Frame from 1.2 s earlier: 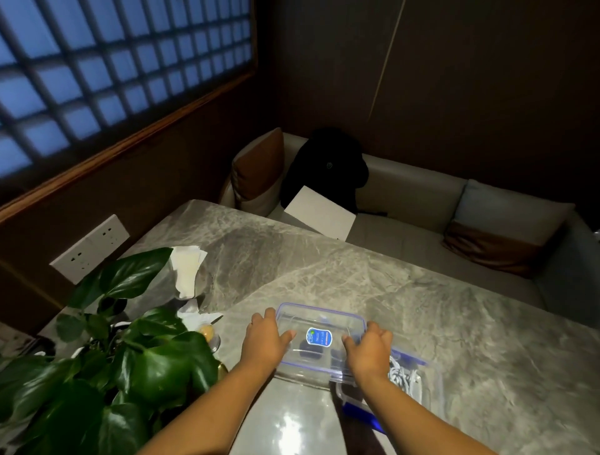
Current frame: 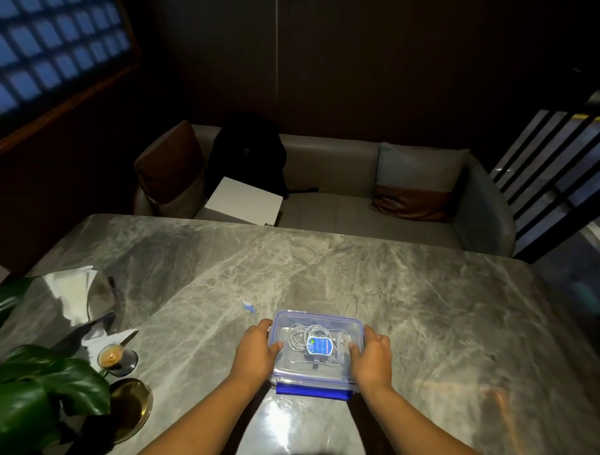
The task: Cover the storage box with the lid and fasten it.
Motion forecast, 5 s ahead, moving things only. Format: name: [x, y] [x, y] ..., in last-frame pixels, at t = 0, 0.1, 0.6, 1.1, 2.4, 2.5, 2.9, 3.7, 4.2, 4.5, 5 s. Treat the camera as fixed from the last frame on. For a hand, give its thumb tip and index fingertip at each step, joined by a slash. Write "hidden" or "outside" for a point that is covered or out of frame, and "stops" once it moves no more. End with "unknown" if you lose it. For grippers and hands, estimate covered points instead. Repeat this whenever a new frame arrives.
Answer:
clear plastic lid with blue label: [317, 347] [319, 348] [340, 349] [353, 352] [362, 353] [360, 355] [363, 356] stops
clear storage box with blue latches, containing white cables: [316, 361] [316, 361] [340, 358] [355, 360] [366, 359] [363, 360] [365, 363] [366, 359] stops
left hand: [282, 342]/[276, 324] [284, 344]/[277, 326] [305, 342]/[295, 322] [316, 343]/[307, 336] [349, 390]/[343, 396] [357, 398]/[357, 407] [367, 398]/[372, 408] [341, 363]/[319, 356] [341, 363]/[328, 346] [344, 361]/[346, 340] [340, 357]/[337, 335]
right hand: [352, 344]/[356, 330] [358, 345]/[362, 327] [378, 346]/[381, 339] [392, 351]/[391, 342] [377, 364]/[383, 366] [375, 365]/[384, 369] [381, 364]/[382, 364] [385, 358]/[384, 355] [386, 365]/[392, 355] [392, 372]/[395, 349] [392, 368]/[391, 347]

